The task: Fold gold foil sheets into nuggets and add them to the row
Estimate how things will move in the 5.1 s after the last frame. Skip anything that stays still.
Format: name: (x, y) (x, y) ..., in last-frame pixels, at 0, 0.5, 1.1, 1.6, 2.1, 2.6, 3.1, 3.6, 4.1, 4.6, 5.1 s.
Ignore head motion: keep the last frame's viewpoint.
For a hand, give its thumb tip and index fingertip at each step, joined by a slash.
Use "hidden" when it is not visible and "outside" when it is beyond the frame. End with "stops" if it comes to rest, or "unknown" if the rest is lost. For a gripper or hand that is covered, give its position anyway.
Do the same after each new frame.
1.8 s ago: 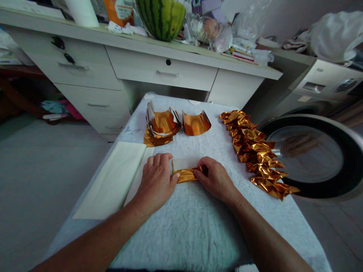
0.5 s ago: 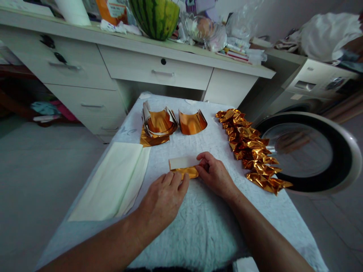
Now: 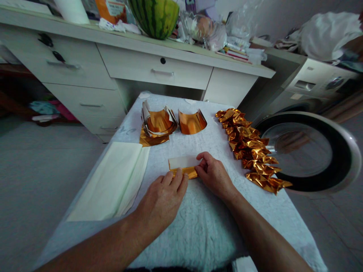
left hand: (173, 188)/(185, 177) (174, 189)/(186, 176) (178, 197)/(181, 178) (171, 200)/(174, 183) (172, 204)/(175, 186) (173, 201)/(177, 186) (172, 200)/(179, 183) (172, 198)/(178, 185) (171, 198)/(177, 185) (174, 196)/(178, 185) (171, 195)/(176, 185)
right hand: (199, 168)/(196, 161) (197, 169)/(192, 171) (191, 172)/(187, 173) (178, 176)/(185, 171) (177, 177)/(185, 172) (183, 175)/(185, 172) (180, 177)/(185, 172) (193, 175)/(189, 165) (203, 172)/(200, 157) (190, 172)/(193, 155) (189, 177)/(191, 153)

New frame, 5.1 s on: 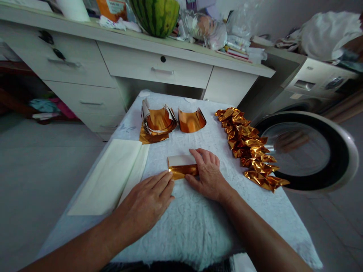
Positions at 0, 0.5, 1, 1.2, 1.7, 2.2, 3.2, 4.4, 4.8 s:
gold foil sheet with white backing: (183, 166) (184, 166) (185, 165) (185, 161) (186, 158) (186, 157) (184, 154) (180, 165) (182, 168)
left hand: (170, 192)/(174, 183) (171, 191)/(170, 189) (174, 172)/(172, 176) (173, 168)/(172, 156) (178, 159)/(178, 160) (176, 156)/(176, 152) (174, 154)/(172, 156) (169, 163)/(175, 163) (174, 170)/(182, 174)
right hand: (187, 175)/(190, 152) (199, 166)/(198, 159) (197, 167)/(199, 166) (197, 163)/(201, 164) (200, 159)/(203, 156) (199, 160)/(202, 160) (206, 160)/(207, 148) (185, 179)/(182, 181) (189, 184)/(183, 183)

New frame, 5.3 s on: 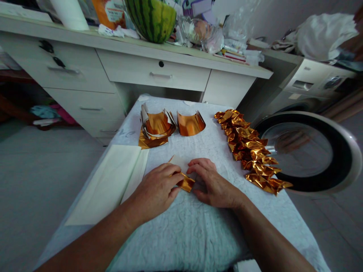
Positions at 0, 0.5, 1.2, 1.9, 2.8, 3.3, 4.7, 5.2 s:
left hand: (177, 187)/(185, 183) (179, 187)/(182, 185) (177, 183)/(178, 187) (179, 179)/(180, 185) (179, 180)/(180, 186) (177, 179)/(181, 181) (179, 179)/(186, 177) (180, 179)/(186, 176)
right hand: (199, 192)/(187, 177) (193, 188)/(189, 186) (189, 184)/(190, 182) (189, 177)/(191, 181) (188, 178)/(192, 180) (188, 177)/(192, 180) (200, 172)/(193, 170) (185, 180)/(190, 174)

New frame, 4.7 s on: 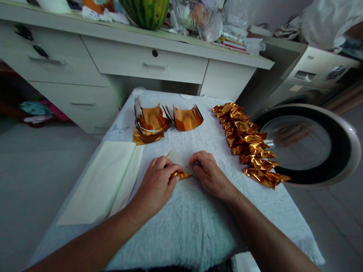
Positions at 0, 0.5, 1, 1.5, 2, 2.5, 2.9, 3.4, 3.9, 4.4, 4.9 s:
left hand: (176, 175)/(183, 173) (177, 175)/(183, 172) (176, 176)/(183, 174) (180, 176)/(183, 174) (178, 176)/(183, 173) (173, 177)/(183, 173) (174, 177)/(183, 174) (173, 178)/(182, 173) (175, 177)/(183, 173) (166, 162)/(170, 154) (168, 166)/(168, 149)
right hand: (198, 168)/(190, 166) (183, 176)/(188, 169) (189, 173)/(188, 174) (192, 171)/(189, 173) (187, 174)/(189, 174) (184, 173)/(185, 172) (180, 176)/(186, 169) (190, 174)/(190, 159) (200, 170)/(196, 159) (187, 175)/(190, 166) (185, 175)/(187, 161)

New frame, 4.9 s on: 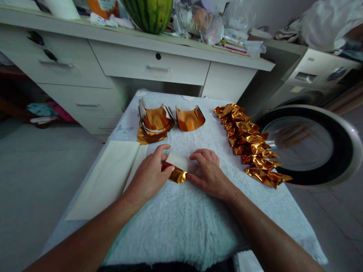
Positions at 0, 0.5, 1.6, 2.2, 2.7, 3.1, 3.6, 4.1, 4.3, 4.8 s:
gold foil sheet with white backing: (178, 167) (179, 157) (185, 165) (185, 164) (183, 163) stops
left hand: (171, 166)/(171, 148) (174, 158)/(169, 142) (181, 186)/(187, 170) (183, 182)/(185, 185) (182, 179)/(183, 182) (177, 181)/(178, 181) (176, 175)/(176, 181) (176, 177)/(176, 180) (176, 174)/(175, 180) (174, 174)/(174, 179)

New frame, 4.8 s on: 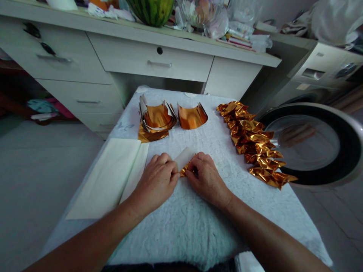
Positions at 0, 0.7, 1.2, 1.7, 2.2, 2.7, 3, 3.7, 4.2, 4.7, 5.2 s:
gold foil sheet with white backing: (183, 162) (184, 163) (184, 163) (184, 163) (184, 162) (184, 163) (184, 163) (188, 162) (185, 162) (186, 159) (189, 155)
left hand: (176, 172)/(176, 178) (175, 173)/(181, 169) (175, 174)/(186, 169) (174, 171)/(186, 169) (176, 174)/(186, 169) (176, 174)/(187, 170) (176, 174)/(187, 170) (181, 174)/(187, 171) (180, 172)/(177, 158) (179, 171)/(178, 149) (181, 159)/(173, 145)
right hand: (190, 171)/(191, 175) (190, 170)/(189, 170) (187, 170)/(188, 164) (183, 173)/(187, 163) (185, 172)/(187, 158) (192, 171)/(186, 153) (198, 173)/(184, 152) (203, 159)/(200, 153) (194, 160)/(195, 155) (196, 159)/(195, 152) (194, 160)/(199, 154)

